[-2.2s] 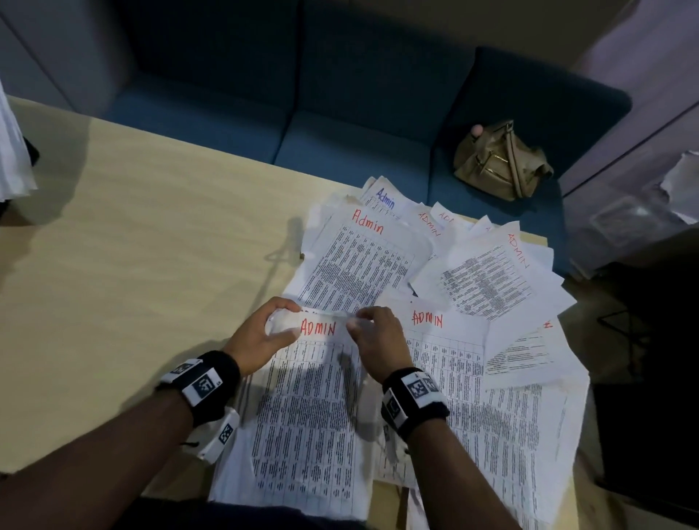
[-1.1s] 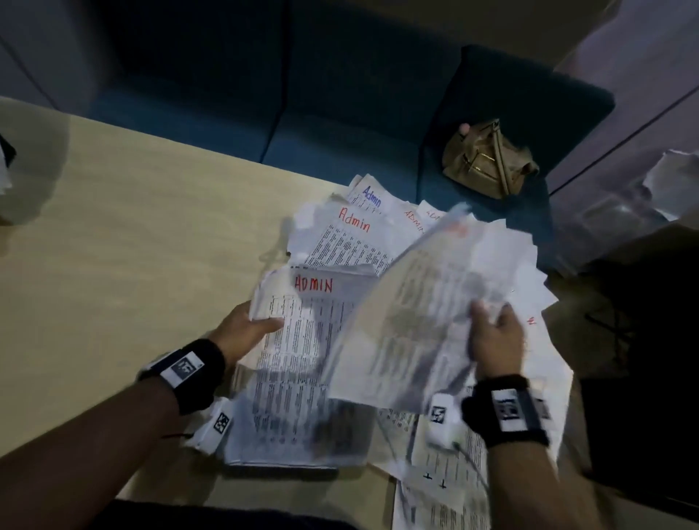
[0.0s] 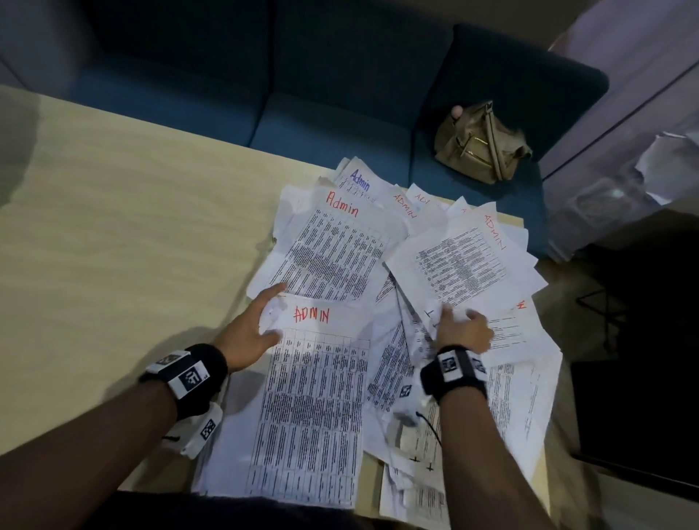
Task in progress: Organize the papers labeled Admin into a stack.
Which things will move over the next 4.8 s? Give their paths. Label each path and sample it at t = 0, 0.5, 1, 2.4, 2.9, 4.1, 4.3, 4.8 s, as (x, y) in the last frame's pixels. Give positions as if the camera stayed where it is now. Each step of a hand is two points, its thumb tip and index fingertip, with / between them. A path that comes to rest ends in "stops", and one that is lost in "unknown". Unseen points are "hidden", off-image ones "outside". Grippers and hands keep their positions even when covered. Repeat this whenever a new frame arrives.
thick stack of Admin papers: (293, 402) (238, 372) (223, 377) (213, 390) (229, 390) (257, 347) (252, 346) (234, 352)
printed sheet with red ADMIN heading: (306, 399) (246, 368) (229, 372) hidden hidden hidden hidden hidden
sheet marked ADMIN and I.T: (459, 268) (459, 260) (340, 245) (204, 376) (216, 384) (253, 340) (247, 338) (222, 346)
sheet with small red ADMIN heading: (508, 333) (508, 333) (508, 333) (508, 333) (508, 333) (396, 280) (360, 267) (303, 234)
left hand: (281, 332)/(290, 287) (221, 300)/(213, 271) (205, 301)/(200, 275) (204, 313)/(208, 287) (221, 320)/(219, 290) (220, 289)/(226, 271) (217, 290)/(226, 269) (190, 301)/(192, 281)
right hand: (442, 304)/(462, 314) (462, 300)/(467, 308) (355, 296)/(391, 284) (287, 279)/(326, 248) (290, 273)/(298, 252) (440, 297)/(449, 309) (398, 294)/(405, 305) (371, 266)/(373, 270)

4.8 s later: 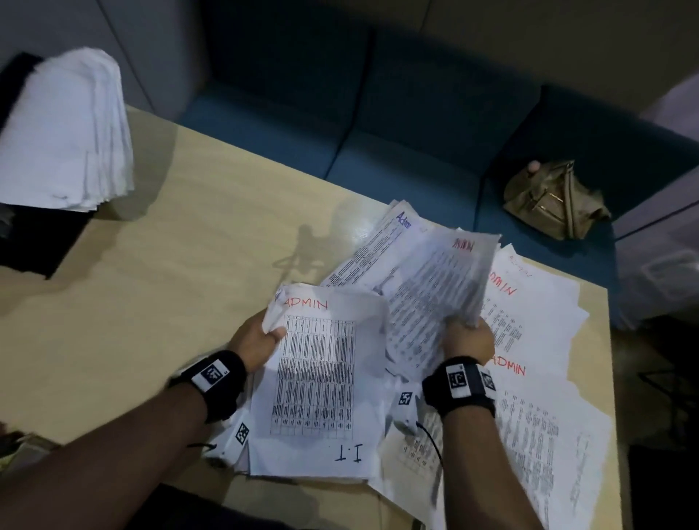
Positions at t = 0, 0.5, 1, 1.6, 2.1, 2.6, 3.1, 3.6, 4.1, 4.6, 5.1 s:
thick stack of Admin papers: (315, 382) (277, 392) (299, 380) (283, 413) (299, 390) (340, 397) (341, 397) (342, 398) (338, 399) (332, 401) (331, 406)
sheet marked ADMIN and I.T: (317, 379) (277, 387) hidden hidden hidden hidden hidden hidden hidden hidden hidden
sheet with small red ADMIN heading: (437, 301) (368, 313) (302, 376) (287, 409) (304, 389) (350, 400) (352, 403) (353, 403) (345, 404) (339, 403) hidden
few sheets with red ADMIN heading: (541, 443) (541, 443) (541, 443) (541, 443) (509, 449) (517, 461) (520, 462) (532, 445) (570, 371) (488, 329) (346, 392)
left hand: (284, 327)/(285, 307) (261, 308)/(260, 310) (275, 316)/(265, 314) (276, 326)/(281, 312) (286, 324)/(288, 317) (326, 332)/(325, 310) (325, 333)/(324, 312) (326, 334)/(324, 310) (318, 339)/(314, 322) (315, 331)/(312, 322) (321, 346)/(315, 320)
right hand: (455, 319)/(456, 324) (395, 326)/(407, 323) (339, 334)/(372, 322) (353, 303)/(354, 301) (551, 432)/(577, 434) (521, 459)/(593, 485) (536, 473)/(590, 487) (578, 450)/(592, 439) (636, 388)/(646, 388) (533, 355)/(524, 362) (405, 350)/(438, 336)

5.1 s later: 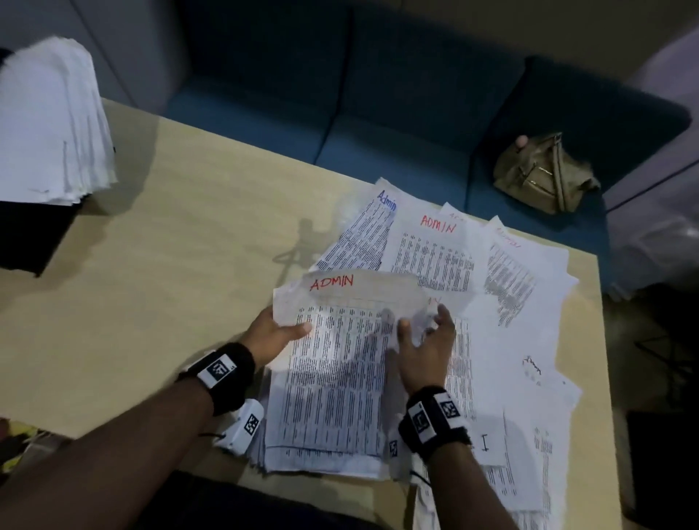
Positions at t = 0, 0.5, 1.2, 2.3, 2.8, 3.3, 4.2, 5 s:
thick stack of Admin papers: (328, 382) (319, 389) (312, 395) (316, 397) (316, 396) (324, 406) (307, 409) (288, 381)
few sheets with red ADMIN heading: (341, 366) (323, 380) (317, 392) (318, 394) hidden hidden hidden hidden
sheet marked ADMIN and I.T: (464, 366) (464, 366) (436, 397) (485, 225) (313, 374) (324, 395) (309, 401) (283, 376)
sheet with large red ADMIN heading: (435, 254) (435, 254) (435, 254) (528, 111) (357, 293) hidden hidden hidden
sheet with blue Admin and black ADMIN: (360, 233) (360, 233) (360, 233) (360, 233) (360, 233) (360, 233) (359, 251) (391, 267)
left hand: (314, 325)/(308, 300) (323, 315)/(316, 283) (304, 326)/(307, 310) (305, 323)/(306, 307) (307, 315)/(302, 282) (322, 326)/(321, 299) (289, 332)/(295, 321) (257, 302)/(256, 304)
right hand: (398, 324)/(430, 308) (370, 302)/(373, 287) (462, 359)/(471, 359) (567, 209)/(562, 239) (374, 343)/(390, 349) (314, 308)/(324, 280) (393, 282)/(425, 279) (459, 292)/(463, 272)

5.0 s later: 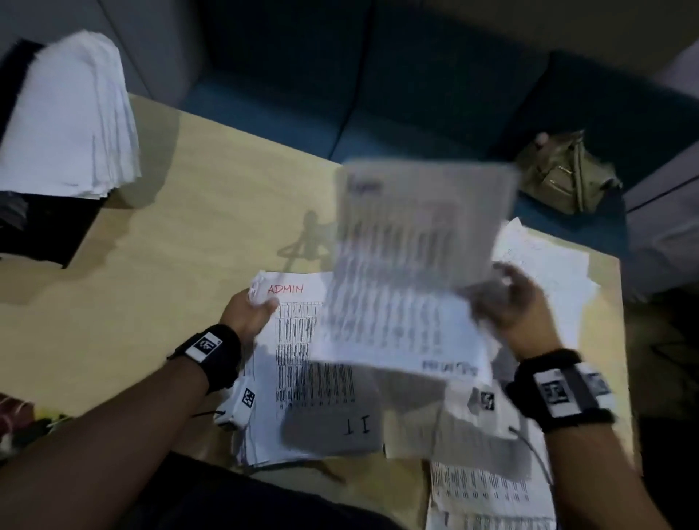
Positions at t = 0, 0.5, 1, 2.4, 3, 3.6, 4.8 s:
thick stack of Admin papers: (306, 377) (313, 372) (318, 377) (329, 405) (339, 390) (346, 396) hidden
sheet with blue Admin and black ADMIN: (413, 268) (314, 353) (311, 369) hidden hidden hidden hidden
faint sheet with black ADMIN heading: hidden (415, 375) (473, 295) (333, 405) (342, 388) (351, 394) hidden
printed sheet with bold red ADMIN heading: (496, 407) (496, 407) (496, 407) (496, 407) (478, 414) (520, 377) hidden
left hand: (277, 298)/(275, 300) (285, 308)/(276, 287) (285, 322)/(291, 286) (325, 282)/(334, 290) (324, 303)/(319, 286) (324, 310)/(327, 291) unknown
right hand: (481, 294)/(486, 274) (434, 308)/(424, 300) (550, 217)/(543, 233) (342, 303)/(339, 297) (506, 385)/(555, 397) (560, 371)/(564, 377) unknown

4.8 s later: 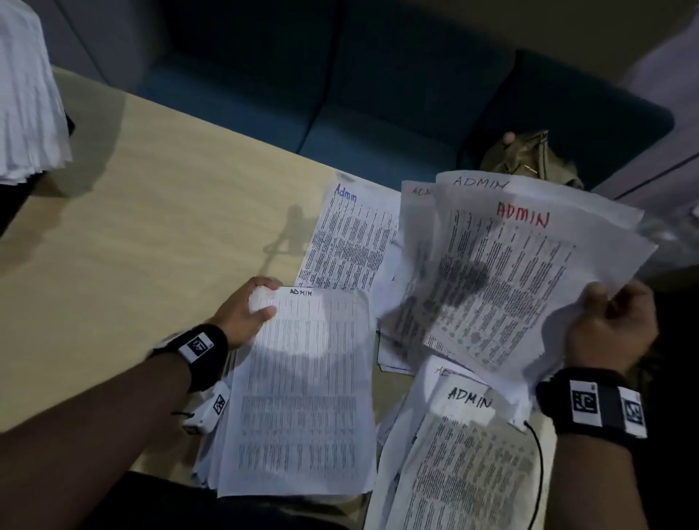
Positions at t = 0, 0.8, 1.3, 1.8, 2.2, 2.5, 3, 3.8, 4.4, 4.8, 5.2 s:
thick stack of Admin papers: hidden hidden (273, 442) (255, 386) (275, 438) (282, 430) (284, 414) (295, 395) (297, 387) (296, 385) (292, 418)
faint sheet with black ADMIN heading: hidden hidden (285, 463) (266, 358) (270, 471) (288, 465) (265, 469) hidden hidden hidden hidden
printed sheet with bold red ADMIN heading: hidden hidden (327, 342) (440, 224) (326, 323) (411, 317) (320, 369) (295, 389) (296, 379) (300, 382) hidden
sheet marked ADMIN and I.T: hidden hidden hidden (337, 371) (300, 414) (302, 353) (309, 268) hidden hidden hidden hidden
pair of sheets with red ADMIN headings: hidden (371, 236) (371, 236) (371, 236) (371, 236) (371, 236) (371, 236) (385, 255) (390, 254) (454, 210) (310, 382)

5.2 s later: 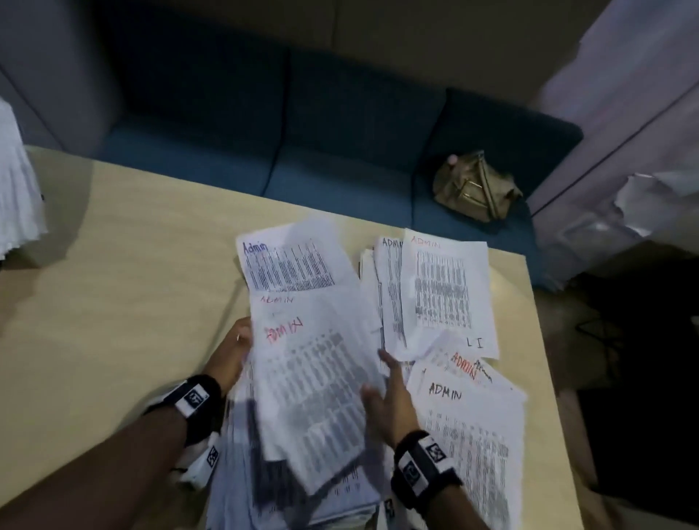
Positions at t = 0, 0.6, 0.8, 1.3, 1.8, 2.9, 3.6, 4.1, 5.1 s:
thick stack of Admin papers: (295, 448) (286, 449) (298, 427) (303, 426) (302, 416) (304, 427) (282, 434) (292, 427) (307, 430)
pair of sheets with red ADMIN headings: (315, 393) (292, 430) (296, 392) (300, 396) (298, 377) (328, 397) (294, 417) hidden hidden
sheet with blue Admin heading: (297, 262) (297, 262) (297, 262) (297, 262) (298, 250) (442, 296) (374, 361) (300, 429) (333, 427)
sheet marked ADMIN and I.T: (446, 293) (446, 293) (446, 293) (446, 293) (446, 293) (408, 244) (324, 373) hidden hidden
left hand: (252, 321)/(263, 322) (251, 335)/(263, 312) (248, 332)/(258, 322) (267, 339)/(267, 330) (261, 343)/(267, 329) (260, 341)/(267, 328) (262, 334)/(266, 327) (230, 308)/(267, 322) (280, 333)/(278, 313)
right hand: (367, 388)/(376, 352) (361, 393)/(368, 357) (380, 382)/(378, 366) (363, 317)/(369, 320) (372, 282)/(371, 290) (480, 325)/(485, 329) (411, 374)/(413, 372) (349, 411)/(359, 387) (397, 326)/(404, 303)

